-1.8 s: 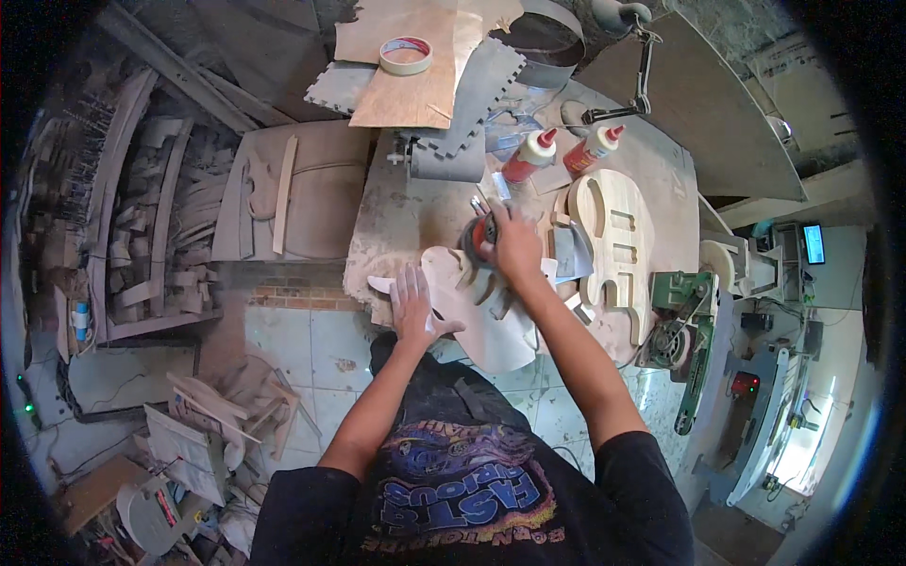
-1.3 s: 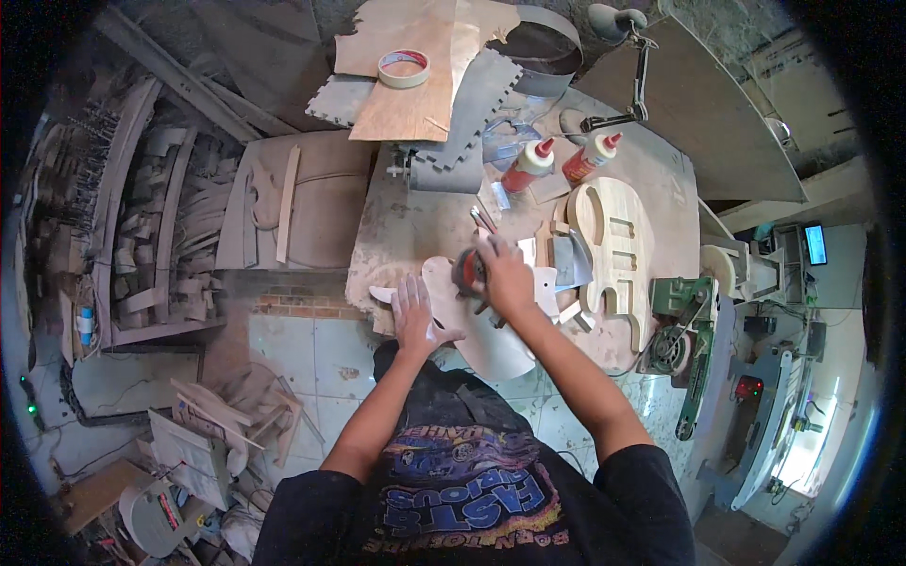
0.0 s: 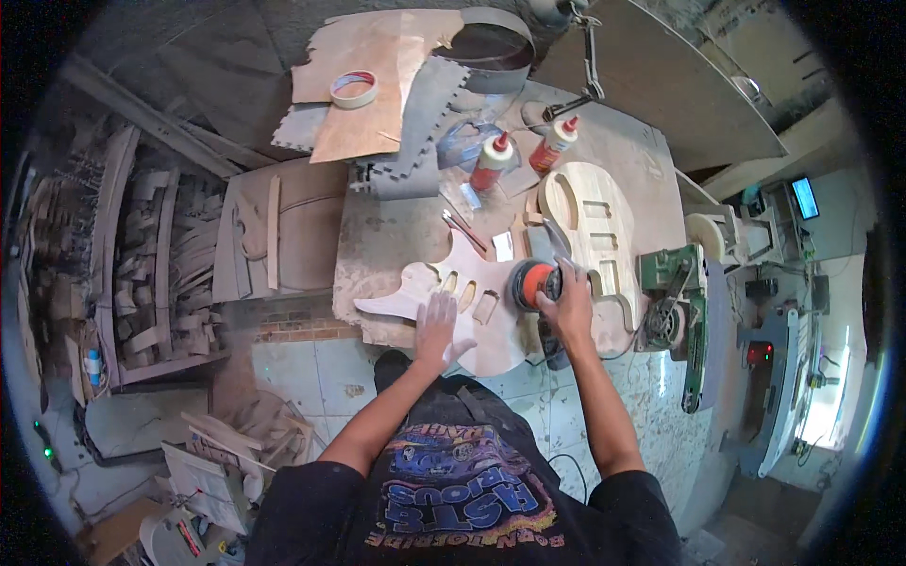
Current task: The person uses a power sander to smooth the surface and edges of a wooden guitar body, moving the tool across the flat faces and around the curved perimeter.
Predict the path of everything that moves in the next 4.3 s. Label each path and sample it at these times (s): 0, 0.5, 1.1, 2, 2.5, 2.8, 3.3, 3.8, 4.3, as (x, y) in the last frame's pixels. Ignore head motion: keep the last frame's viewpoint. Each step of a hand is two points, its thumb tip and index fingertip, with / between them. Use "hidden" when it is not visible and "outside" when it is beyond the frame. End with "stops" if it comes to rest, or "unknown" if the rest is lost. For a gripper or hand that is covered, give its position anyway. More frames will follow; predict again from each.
orange and black power sander: (538, 286) (495, 342) (493, 330) (397, 304) (396, 304) (397, 304) (500, 340) (506, 336) (505, 316)
left hand: (473, 342)/(451, 299) (452, 313)/(443, 283) (409, 318)/(382, 286) (364, 312)/(362, 300) (366, 313)/(364, 302) (367, 315)/(363, 304) (384, 303)/(371, 301) (381, 301)/(365, 298) (422, 317)/(396, 285)
right hand: (541, 298)/(557, 259) (497, 362)/(493, 327) (496, 348)/(497, 314) (401, 324)/(390, 287) (400, 319)/(390, 285) (398, 326)/(394, 289) (490, 354)/(514, 320) (494, 344)/(521, 313) (497, 328)/(521, 292)

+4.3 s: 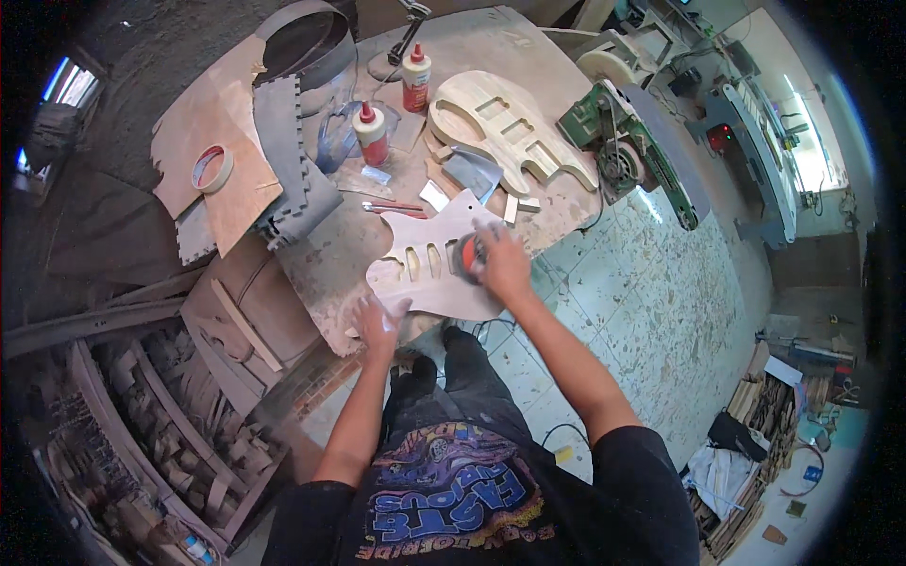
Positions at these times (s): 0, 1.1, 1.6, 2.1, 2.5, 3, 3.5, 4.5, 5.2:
orange and black power sander: (474, 255) (475, 229) (471, 244) (471, 240) (468, 234) (491, 192) (529, 223) (494, 242) (481, 239)
left hand: (408, 304)/(369, 294) (458, 309)/(419, 255) unknown
right hand: (475, 269)/(473, 226) (478, 242)/(471, 201) (479, 255)/(465, 214) (481, 252)/(467, 212) (476, 248)/(462, 208) (497, 204)/(486, 163) (538, 238)/(537, 194) (509, 255)/(498, 214) (498, 251)/(482, 209)

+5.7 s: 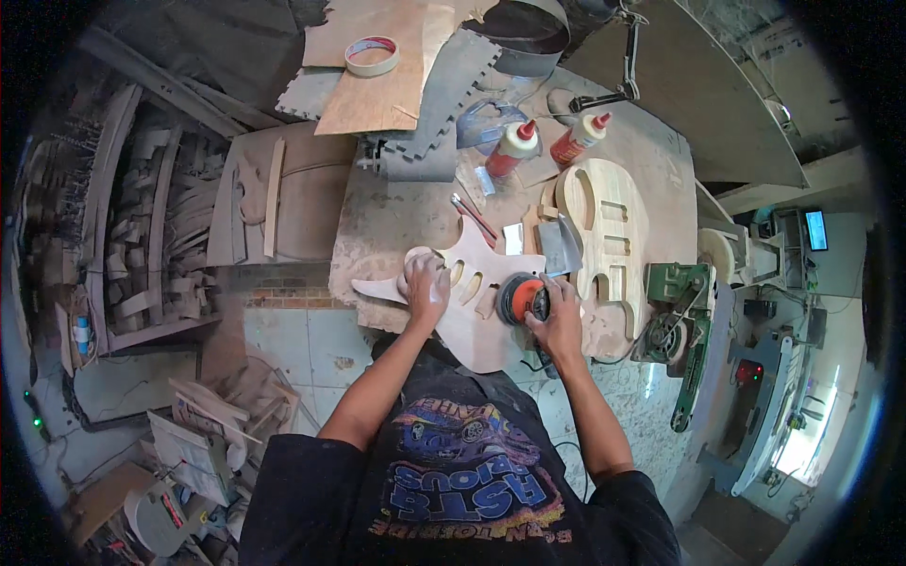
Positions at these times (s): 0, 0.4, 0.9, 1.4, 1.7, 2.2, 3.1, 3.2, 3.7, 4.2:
orange and black power sander: (527, 300) (529, 281) (501, 266) (483, 252) (478, 250) (477, 253) (471, 251) (473, 252) (460, 251) (463, 251)
left hand: (449, 273)/(439, 258) (456, 254)/(451, 243) (449, 249)/(442, 245) (444, 256)/(441, 246) (444, 257)/(441, 247) (441, 262)/(439, 247) (439, 259)/(436, 248) (440, 257)/(436, 247) (435, 254)/(432, 247) (410, 253)/(408, 249)
right hand: (530, 319)/(545, 278) (534, 299)/(542, 255) (511, 284)/(513, 237) (486, 266)/(485, 218) (480, 265)/(480, 213) (479, 268)/(483, 222) (474, 265)/(472, 212) stops

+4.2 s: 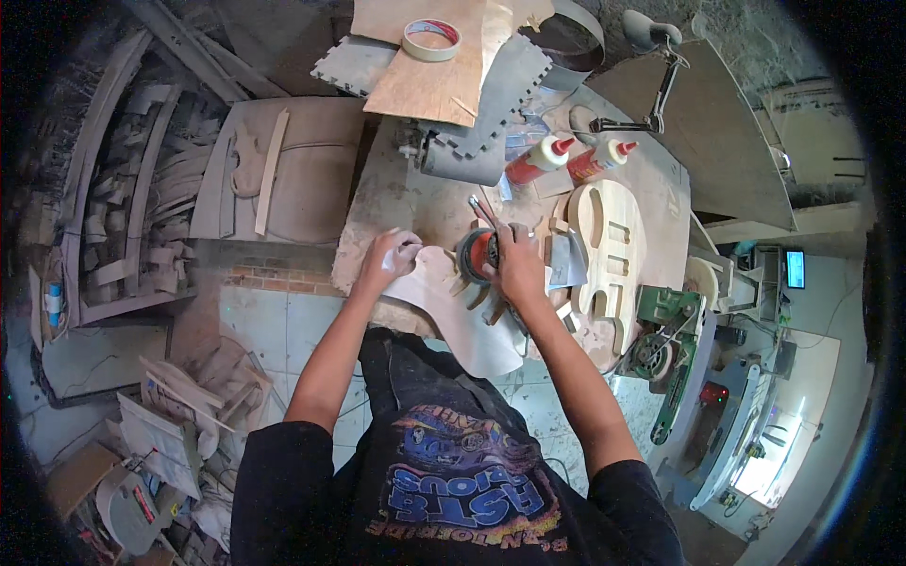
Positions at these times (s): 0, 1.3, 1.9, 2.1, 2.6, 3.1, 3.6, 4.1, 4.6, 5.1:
orange and black power sander: (483, 255) (403, 285) (448, 304) (493, 336) (543, 403) (542, 426) (566, 416) (580, 403) (566, 391) (520, 359)
pale pinkish guitar body with pointed horns: (464, 296) (479, 292) (479, 296) (476, 295) (463, 291) (462, 307) (520, 313) (500, 267) (474, 264) (460, 278)
left hand: (421, 249)/(418, 244) (359, 270)/(370, 274) (378, 278)/(371, 274) (387, 286)/(369, 271) (366, 290)/(368, 267) (372, 332)/(365, 305) (448, 354)/(416, 331) (424, 341)/(413, 315) (399, 367)/(395, 315) (382, 336)/(382, 312)
right hand: (486, 268)/(494, 218) (418, 300)/(404, 269) (447, 327)/(454, 284) (490, 358)/(511, 320) (538, 412)/(569, 393) (540, 433)/(569, 424) (561, 425)/(590, 414) (579, 415)/(610, 399) (567, 404)/(601, 381) (520, 379)/(543, 341)

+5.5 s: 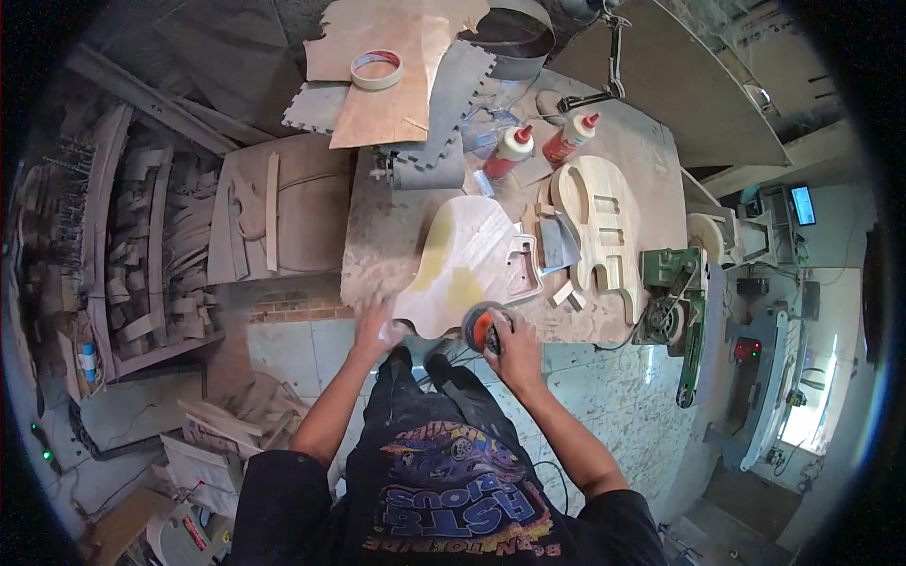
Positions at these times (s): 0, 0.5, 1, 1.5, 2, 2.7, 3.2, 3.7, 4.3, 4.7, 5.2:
orange and black power sander: (486, 330) (478, 276) (471, 286) (471, 260) (468, 286) (468, 278) (464, 297) (475, 274) (479, 291) (477, 279) (482, 295)
left hand: (405, 325)/(394, 292) (439, 335)/(425, 263) (441, 333)/(428, 262) (436, 337)/(428, 263) (430, 337)/(427, 264) stops
right hand: (491, 350)/(493, 310) (478, 302)/(487, 259) (478, 301)/(485, 260) (474, 283)/(481, 241) (475, 303)/(481, 263) (470, 296)/(476, 259) (475, 309)/(478, 272) (477, 300)/(485, 263) (484, 314)/(491, 275) (482, 305)/(488, 269) (488, 312)/(492, 274)

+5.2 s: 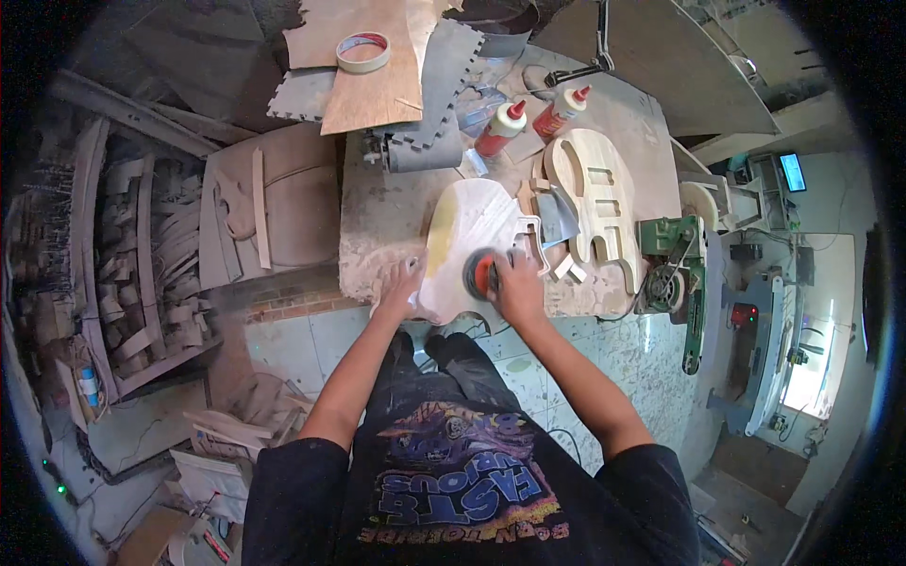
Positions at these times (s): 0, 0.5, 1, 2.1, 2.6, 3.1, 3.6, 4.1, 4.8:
orange and black power sander: (486, 275) (489, 268) (499, 226) (476, 283) (470, 264) (464, 269) (459, 281) (481, 261) (483, 229)
left hand: (433, 321)/(424, 250) (434, 319)/(425, 248) (436, 320)/(424, 255) (453, 323)/(406, 276) (408, 309)/(389, 280) (400, 305)/(395, 286) (402, 303)/(395, 288) (417, 314)/(398, 278) (469, 319)/(421, 263)
right hand: (493, 291)/(494, 253) (496, 287)/(498, 253) (500, 240)/(511, 198) (486, 297)/(477, 259) (476, 285)/(472, 247) (468, 290)/(464, 251) (466, 294)/(460, 257) (485, 275)/(483, 230) (490, 244)/(484, 203)

